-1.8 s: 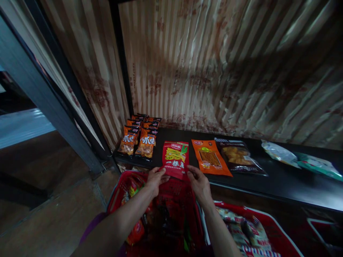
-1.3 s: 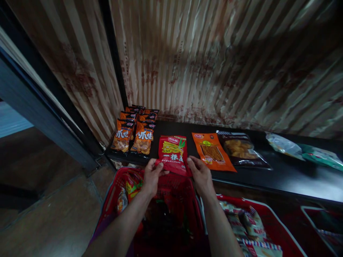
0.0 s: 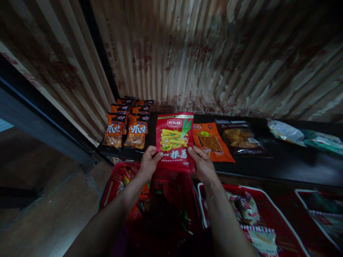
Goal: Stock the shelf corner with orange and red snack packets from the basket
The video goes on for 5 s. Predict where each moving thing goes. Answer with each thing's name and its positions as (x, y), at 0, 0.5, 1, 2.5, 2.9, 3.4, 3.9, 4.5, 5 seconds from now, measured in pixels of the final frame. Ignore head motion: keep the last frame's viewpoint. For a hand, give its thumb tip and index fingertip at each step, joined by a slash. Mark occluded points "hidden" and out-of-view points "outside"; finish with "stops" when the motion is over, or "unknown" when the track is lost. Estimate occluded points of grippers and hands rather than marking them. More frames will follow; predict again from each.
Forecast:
red snack packet with yellow sticks: (175, 141) (179, 131) (178, 133) (180, 150) (179, 151) (178, 152) (176, 152) (176, 151) (181, 148)
left hand: (165, 153)/(159, 153) (170, 148)/(166, 142) (168, 152)/(163, 148) (163, 152)/(168, 152) (164, 149)/(170, 151) (167, 150)/(168, 150) (163, 145)/(167, 145) (163, 144)/(166, 145) (176, 157)/(169, 141)
right hand: (187, 148)/(185, 145) (185, 152)/(187, 145) (189, 148)/(187, 146) (193, 145)/(193, 145) (193, 145)/(193, 146) (191, 146)/(191, 147) (190, 146)/(188, 148) (191, 146)/(189, 145) (194, 143)/(195, 144)

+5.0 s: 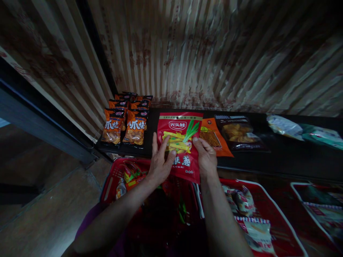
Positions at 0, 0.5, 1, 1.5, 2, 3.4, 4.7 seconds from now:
red snack packet with yellow sticks: (180, 143) (159, 163) (161, 247) outside outside (218, 222) (160, 223)
left hand: (175, 152)/(168, 137) (166, 180)/(161, 157) outside/(153, 233) outside/(147, 245) outside/(140, 222) (196, 170)/(184, 168) (128, 194)/(133, 179)
right hand: (192, 138)/(193, 139) (166, 167)/(160, 158) outside/(216, 239) outside outside outside/(242, 250) outside/(192, 248)

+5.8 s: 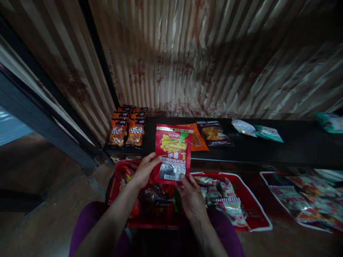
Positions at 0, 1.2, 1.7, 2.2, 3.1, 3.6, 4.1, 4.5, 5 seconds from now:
red snack packet with yellow sticks: (173, 153) (172, 156) (167, 148) (180, 149) (168, 168) (172, 148) (166, 128) (161, 117) (157, 119)
left hand: (162, 156)/(163, 154) (165, 170)/(162, 160) (161, 165)/(161, 159) (179, 191)/(180, 167) (161, 147)/(160, 147) (162, 148)/(163, 148) (156, 138)/(154, 132) (153, 131)/(153, 124) (155, 134)/(153, 125)
right hand: (181, 175)/(184, 173) (183, 163)/(181, 161) (178, 164)/(185, 151) unknown

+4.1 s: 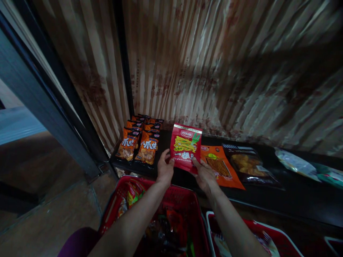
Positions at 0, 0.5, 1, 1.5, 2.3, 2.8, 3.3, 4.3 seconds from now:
red snack packet with yellow sticks: (185, 148) (179, 133) (173, 134) stops
red basket of colorful snacks: (155, 223) (155, 223) (155, 223) (155, 223) (155, 223) (171, 227) (195, 232) (195, 232)
red basket with white handles and pale packets: (252, 241) (252, 241) (252, 241) (252, 241) outside outside (293, 247) (293, 247)
left hand: (172, 159)/(169, 150) (168, 148)/(168, 140) (170, 152)/(168, 141) (169, 152)/(169, 141) (170, 155)/(167, 144) (173, 157)/(171, 148) stops
right hand: (190, 157)/(192, 157) (183, 142)/(183, 139) (179, 140)/(179, 138) (178, 140)/(180, 135) (210, 236)/(210, 217) unknown

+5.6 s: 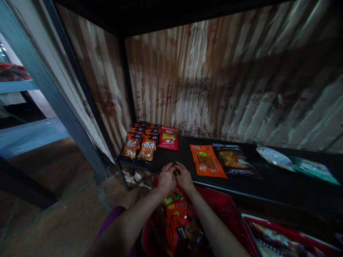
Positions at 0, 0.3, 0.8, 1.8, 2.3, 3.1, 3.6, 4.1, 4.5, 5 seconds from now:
left hand: (171, 175)/(176, 170) (170, 184)/(176, 179) (155, 165)/(159, 157) (152, 158)/(149, 146) (150, 157)/(150, 145) (151, 157)/(149, 145) (141, 152)/(141, 142) (136, 151)/(132, 142) (133, 151)/(133, 143) (132, 151)/(133, 142)
right hand: (177, 171)/(172, 168) (193, 171)/(192, 165) (191, 169)/(193, 163) (153, 127)/(151, 128) (154, 128)/(153, 130) (151, 127)/(151, 128) (145, 123)/(144, 122) (146, 124)/(144, 125) (138, 123)/(138, 124) (135, 127)/(135, 127)

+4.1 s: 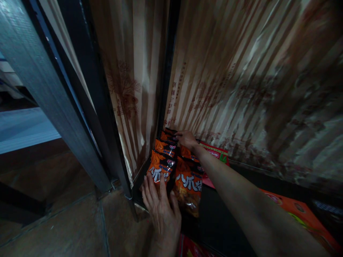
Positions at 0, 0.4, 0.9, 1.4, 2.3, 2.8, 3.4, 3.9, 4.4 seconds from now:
left hand: (166, 193)/(161, 174) (160, 192)/(162, 174) (158, 191)/(161, 173) (168, 200)/(172, 181) outside outside outside outside outside
right hand: (177, 137)/(173, 136) (168, 134)/(165, 135) (163, 139)/(160, 139) (225, 188)/(217, 170) unknown

